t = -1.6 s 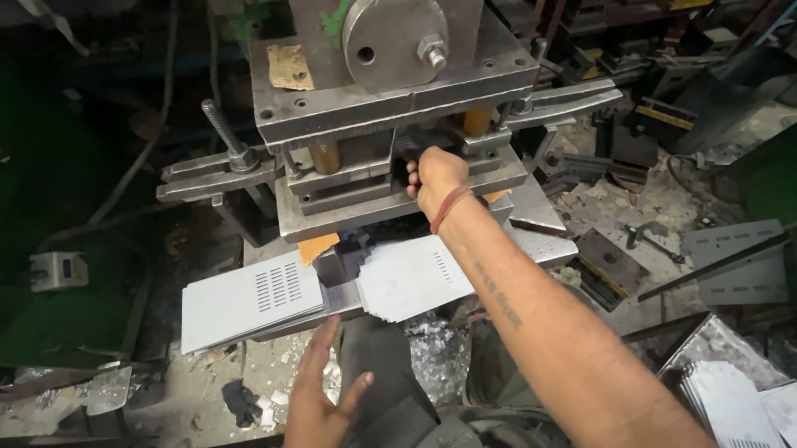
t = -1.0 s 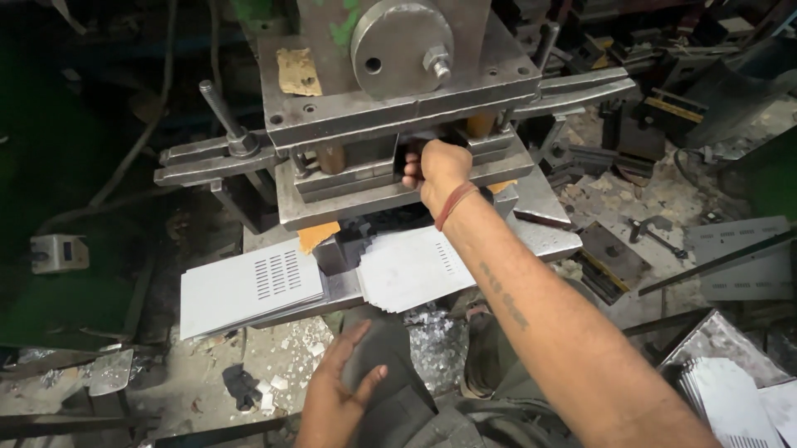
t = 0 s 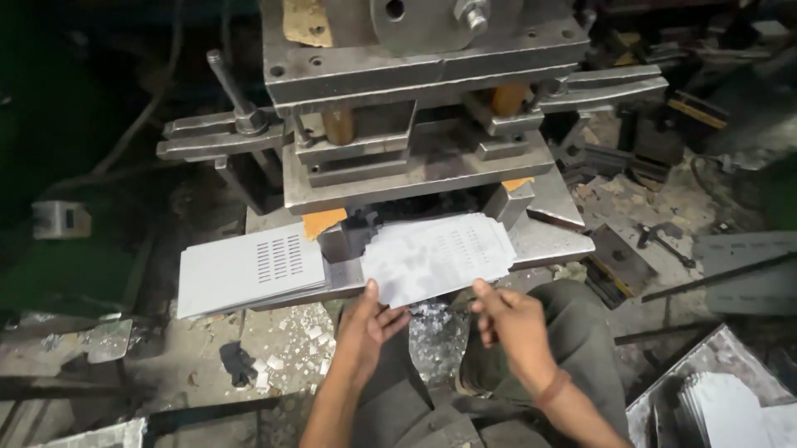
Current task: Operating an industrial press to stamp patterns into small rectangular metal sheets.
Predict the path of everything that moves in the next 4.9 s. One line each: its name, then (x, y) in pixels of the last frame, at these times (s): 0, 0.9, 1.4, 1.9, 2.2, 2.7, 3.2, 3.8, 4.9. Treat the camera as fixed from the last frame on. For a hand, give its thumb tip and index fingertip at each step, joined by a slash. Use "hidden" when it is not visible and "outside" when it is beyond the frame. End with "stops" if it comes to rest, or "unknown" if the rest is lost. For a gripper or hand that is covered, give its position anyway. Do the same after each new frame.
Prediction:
stack of notched metal sheets: (436, 254) (422, 266) (420, 288) (461, 223) (467, 212) (459, 208) (458, 207) (453, 218) (458, 231)
left hand: (370, 287)/(395, 291) (378, 299)/(388, 305) (370, 314)/(367, 309) (412, 276)/(406, 238) (423, 258)/(416, 220) (433, 265)/(398, 207) (440, 257)/(401, 215) (434, 257)/(411, 226) (431, 267)/(414, 233)
right hand: (480, 287)/(476, 311) (487, 252)/(469, 264) (472, 289)/(481, 302) (526, 282)/(530, 254) (525, 272)/(535, 230) (501, 277)/(532, 207) (508, 259)/(536, 211) (510, 264)/(529, 229) (514, 268)/(531, 231)

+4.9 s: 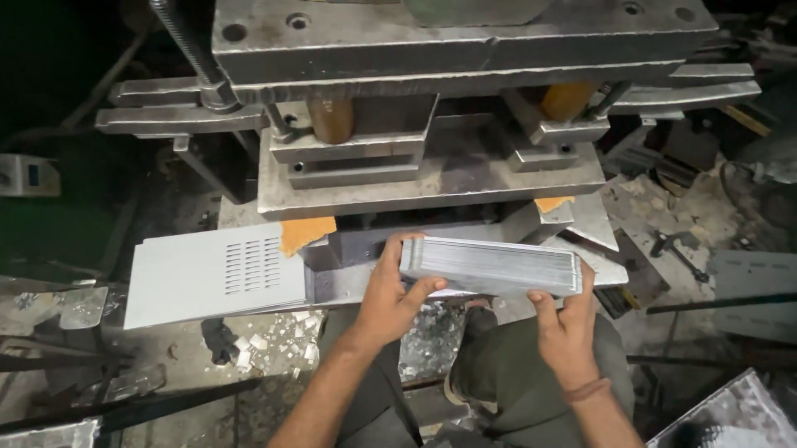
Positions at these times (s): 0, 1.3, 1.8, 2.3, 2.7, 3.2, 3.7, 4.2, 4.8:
stack of notched metal sheets: (491, 268) (322, 331) (192, 275) (85, 308) outside hidden hidden hidden hidden
slotted metal sheet: (219, 274) (219, 274) (219, 274) (219, 274) (219, 274) (242, 196) (316, 303) (489, 159) (475, 154)
left hand: (439, 284)/(423, 240) (267, 295)/(273, 301) (224, 242)/(210, 227) (124, 292)/(107, 259) (272, 270)/(249, 157) (216, 265)/(228, 152) (309, 384)/(266, 255) (378, 387)/(310, 275) (374, 394)/(342, 320)
right hand: (537, 294)/(564, 254) (387, 313)/(393, 325) (283, 328)/(306, 341) (409, 352)/(401, 337) (419, 370)/(412, 354) (454, 367)/(448, 350) (318, 393)/(299, 348) (514, 206)/(493, 202) (495, 206)/(475, 199)

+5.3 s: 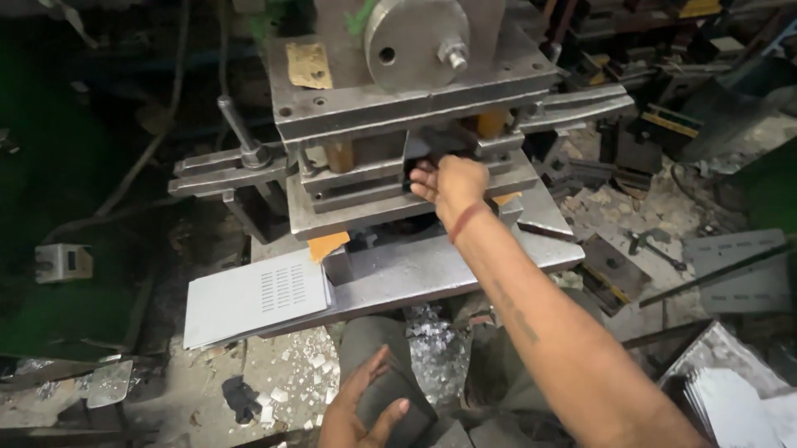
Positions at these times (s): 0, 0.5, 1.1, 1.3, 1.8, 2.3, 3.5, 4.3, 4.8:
slotted metal sheet: (433, 147) (432, 138) (416, 146) (421, 145) (421, 275) hidden (412, 274) (412, 274) hidden
slotted metal sheet: (258, 297) (258, 297) (258, 297) (254, 294) (250, 314) (413, 273) (423, 141) (416, 211) (425, 270)
slotted metal sheet: hidden hidden hidden hidden hidden (247, 298) (247, 298) (216, 345) (362, 319)
left hand: (404, 409)/(383, 354) (414, 410)/(401, 360) (264, 350)/(241, 255) (247, 348)/(250, 260) (274, 378)/(213, 281) (425, 341)/(356, 249) (248, 348)/(248, 260) (226, 420)/(175, 334) (364, 386)/(324, 297)
right hand: (443, 165)/(431, 159) (437, 162)/(423, 159) (433, 154)/(415, 159) (437, 156)/(421, 162) (446, 295)/(437, 299) (443, 303)/(435, 301) (433, 162)/(418, 164) (451, 237)/(437, 228) (444, 307)/(439, 323)

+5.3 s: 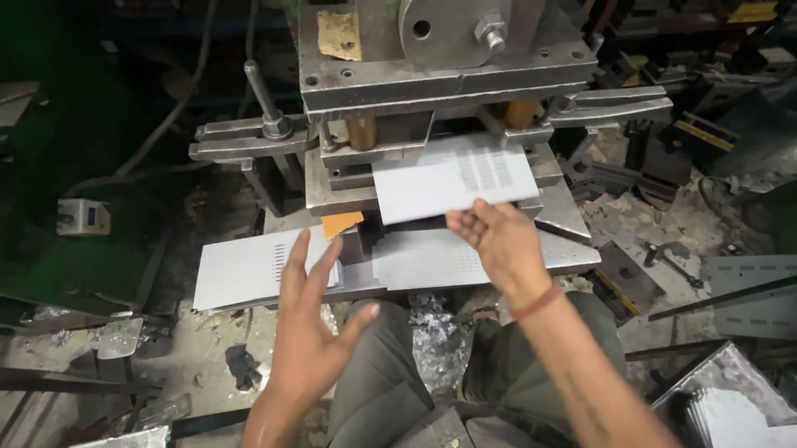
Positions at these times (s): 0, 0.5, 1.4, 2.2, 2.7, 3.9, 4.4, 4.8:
slotted metal sheet: (455, 180) (452, 127) (450, 134) (438, 256) (429, 262) (429, 262) (429, 262) hidden
slotted metal sheet: (255, 269) (255, 269) (255, 269) (297, 287) (441, 212) (449, 134) (446, 131) (440, 244)
slotted metal sheet: hidden hidden hidden hidden (261, 270) (261, 270) (276, 262) (251, 271)
left hand: (381, 307)/(341, 242) (359, 358)/(341, 298) (263, 318)/(262, 230) (287, 356)/(262, 264) (409, 299)/(360, 221) (244, 311)/(246, 234) (235, 310)/(243, 240) (212, 333)/(210, 247)
right hand: (482, 202)/(471, 205) (468, 148)/(457, 141) (463, 144)/(441, 148) (462, 279)/(450, 289) (474, 235)/(463, 215) (456, 148)/(442, 148) (460, 136)/(442, 139) (476, 275)/(463, 272)

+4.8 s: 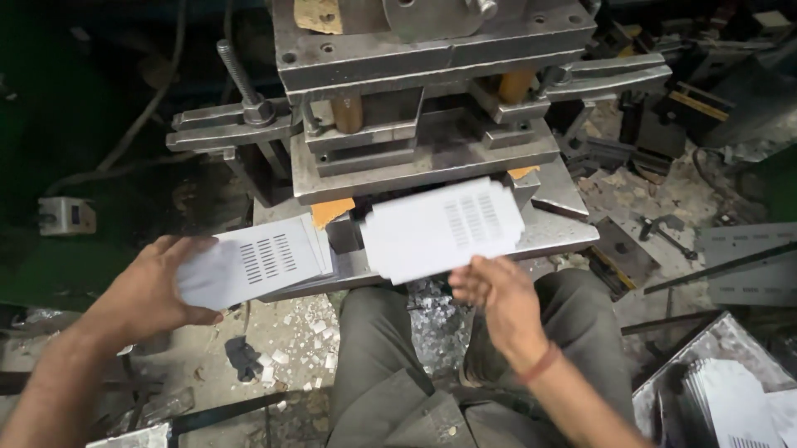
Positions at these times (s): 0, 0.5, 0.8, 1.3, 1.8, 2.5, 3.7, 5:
slotted metal sheet: (247, 264) (359, 282) (446, 206) (447, 105) (446, 107) (448, 112) (430, 242) (430, 242)
slotted metal sheet: hidden (251, 264) (251, 264) (251, 264) (251, 264) (260, 258) (441, 163) (453, 114)
left hand: (212, 328)/(205, 241) (341, 359)/(318, 268) (392, 293)/(339, 218) (362, 331)/(336, 268) (334, 318)/(327, 267) (242, 307)/(234, 229) (365, 302)/(317, 228) (255, 323)/(238, 237)
right hand: (478, 260)/(465, 257) (415, 321)/(408, 304) (473, 233)/(458, 231) (460, 130)/(448, 120) (452, 130)/(436, 127) (463, 125)/(445, 128) (471, 178)/(454, 176) (449, 131)/(436, 127)

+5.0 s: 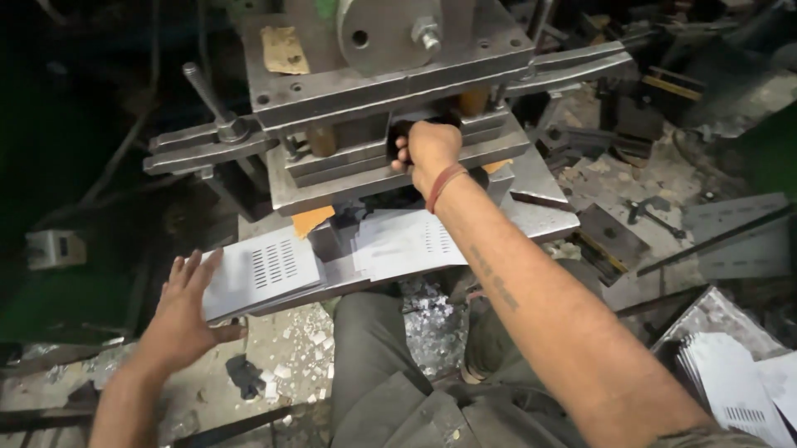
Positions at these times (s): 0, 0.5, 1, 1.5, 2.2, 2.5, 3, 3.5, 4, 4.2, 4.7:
slotted metal sheet: (413, 117) (398, 164) (399, 251) (399, 251) (399, 251) (399, 251) (399, 251) (399, 251) hidden hidden hidden
slotted metal sheet: (252, 271) (236, 274) (255, 311) (403, 200) (413, 111) (411, 114) (407, 108) (414, 114) (415, 240) (414, 244) (395, 272)
slotted metal sheet: hidden hidden hidden (235, 279) (235, 279) (235, 279) (235, 279) (251, 270) (191, 311) (241, 332) (418, 203)
left hand: (241, 341)/(218, 255) (209, 341)/(187, 250) (253, 383)/(204, 316) (385, 294)/(308, 217) (356, 352)/(323, 289) (358, 362)/(330, 303) (283, 333)/(264, 289) (219, 332)/(217, 239) (185, 383)/(134, 309) (247, 397)/(197, 335) (393, 319)/(322, 237)
right hand: (418, 133)/(406, 131) (439, 179)/(428, 186) (428, 279)/(431, 302) (444, 218)/(429, 231) (425, 128)/(409, 124) (415, 136)/(402, 131) (418, 133)/(399, 127) (431, 131)/(414, 122) (450, 267)/(439, 264) (443, 265)/(434, 279) (447, 230)/(436, 209)

